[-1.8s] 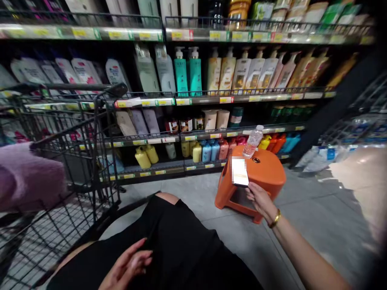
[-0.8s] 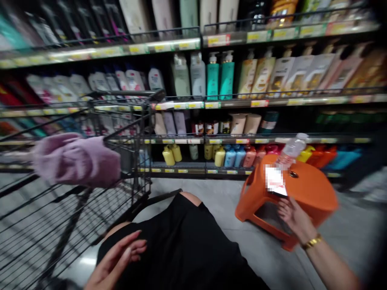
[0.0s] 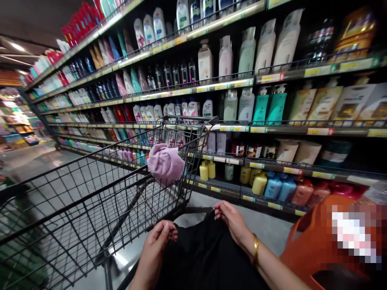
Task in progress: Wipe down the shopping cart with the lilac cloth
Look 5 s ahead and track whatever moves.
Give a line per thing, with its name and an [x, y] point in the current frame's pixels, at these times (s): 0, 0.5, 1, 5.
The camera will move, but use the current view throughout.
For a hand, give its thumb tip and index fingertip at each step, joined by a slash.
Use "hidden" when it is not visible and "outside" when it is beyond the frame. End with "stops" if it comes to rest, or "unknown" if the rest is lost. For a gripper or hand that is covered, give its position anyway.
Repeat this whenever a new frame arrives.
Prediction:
lilac cloth: [166, 164] [166, 164] [166, 164] [151, 164]
left hand: [171, 222]/[174, 229] [129, 163]/[158, 189] [117, 160]/[154, 187] unknown
right hand: [220, 202]/[216, 208] [210, 144]/[199, 170] [216, 138]/[205, 168] [159, 171]/[155, 166]

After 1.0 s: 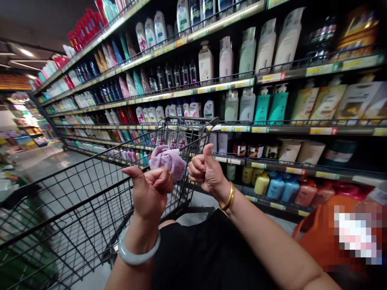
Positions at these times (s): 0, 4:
lilac cloth: [168, 161] [153, 164]
right hand: [215, 140]/[205, 169] [161, 171]/[158, 167]

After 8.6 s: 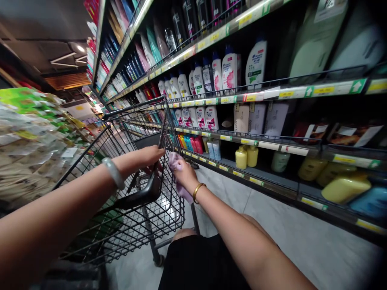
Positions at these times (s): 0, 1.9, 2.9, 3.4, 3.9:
lilac cloth: [176, 168] [200, 176] [201, 168] [200, 163] [205, 163]
black wire shopping cart: [127, 181] [134, 184] [135, 175] [135, 171] hidden
left hand: [166, 152]/[164, 158] [194, 157]/[185, 164] [202, 143]/[194, 152] [193, 147]/[191, 150] unknown
right hand: [172, 168]/[171, 164] [192, 154]/[194, 155] [203, 148]/[204, 149] [200, 144]/[201, 139] [205, 146]/[206, 143]

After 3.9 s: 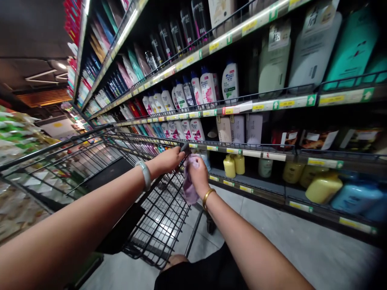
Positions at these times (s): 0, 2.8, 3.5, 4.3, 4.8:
lilac cloth: [189, 180] [192, 174] [194, 187] [197, 185] [199, 184]
black wire shopping cart: hidden [119, 181] [108, 188] [110, 185] [105, 185]
right hand: [188, 162]/[189, 158] [189, 165]/[190, 160] [191, 168]/[192, 166] unknown

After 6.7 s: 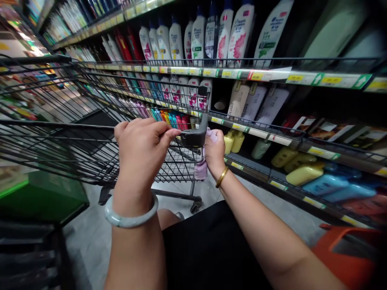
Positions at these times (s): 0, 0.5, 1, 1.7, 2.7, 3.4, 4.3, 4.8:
lilac cloth: [203, 160] [210, 159] [221, 149] [212, 116] [180, 146] [193, 152] [181, 152] [168, 143]
black wire shopping cart: [103, 133] [111, 136] [116, 146] [103, 150] [76, 155] [88, 150] [86, 149] [82, 147]
left hand: [177, 128]/[171, 138] [195, 123]/[186, 134] [197, 124]/[194, 130] [170, 127]/[172, 131] [164, 128]/[173, 128] [166, 125]/[174, 125] [148, 124]/[152, 125] [144, 127]/[144, 128]
right hand: [206, 136]/[209, 135] [213, 127]/[215, 129] [230, 119]/[230, 119] [195, 140]/[192, 132] [179, 154]/[177, 151] [182, 157]/[177, 156] [160, 160]/[157, 159] [152, 159]/[149, 156]

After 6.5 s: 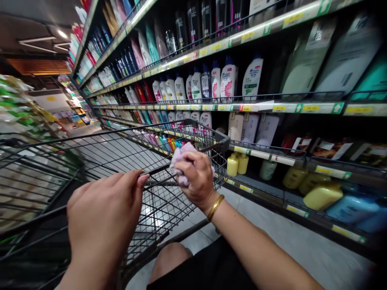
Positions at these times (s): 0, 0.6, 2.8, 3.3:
lilac cloth: [183, 160] [179, 165] [202, 170] [203, 161]
black wire shopping cart: [109, 193] [104, 197] [134, 176] [137, 175]
left hand: [145, 177]/[140, 179] [151, 168]/[146, 181] [194, 141]/[187, 144] [193, 141]/[186, 144]
right hand: [176, 175]/[171, 170] [175, 175]/[171, 169] [203, 155]/[204, 152] [204, 149]/[206, 145]

